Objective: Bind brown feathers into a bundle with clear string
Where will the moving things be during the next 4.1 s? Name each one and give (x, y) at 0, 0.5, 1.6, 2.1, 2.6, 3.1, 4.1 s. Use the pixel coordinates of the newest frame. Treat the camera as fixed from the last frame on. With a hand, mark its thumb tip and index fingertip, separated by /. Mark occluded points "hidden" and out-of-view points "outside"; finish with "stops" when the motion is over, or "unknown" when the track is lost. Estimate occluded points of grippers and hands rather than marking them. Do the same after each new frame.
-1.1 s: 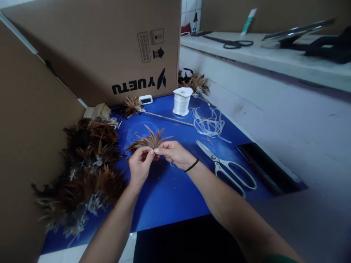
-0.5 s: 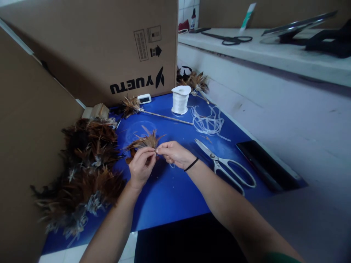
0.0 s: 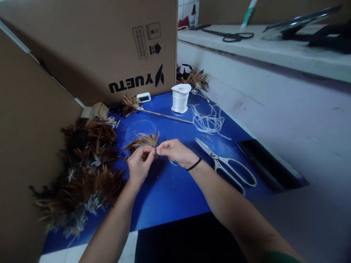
short piece of clear string: (172, 161) hidden hidden (161, 145) (156, 152) (160, 148) (160, 156)
left hand: (154, 153)/(154, 152) (157, 154)/(155, 154) (163, 158)/(160, 157) (160, 155)/(157, 154) (154, 151)/(152, 151) (163, 158)/(159, 156) (159, 156)/(155, 154)
right hand: (157, 152)/(157, 153) (161, 152)/(159, 155) (161, 152)/(158, 156) (161, 145)/(160, 143) (158, 160)/(157, 150) (166, 144)/(160, 144) (163, 157)/(161, 154)

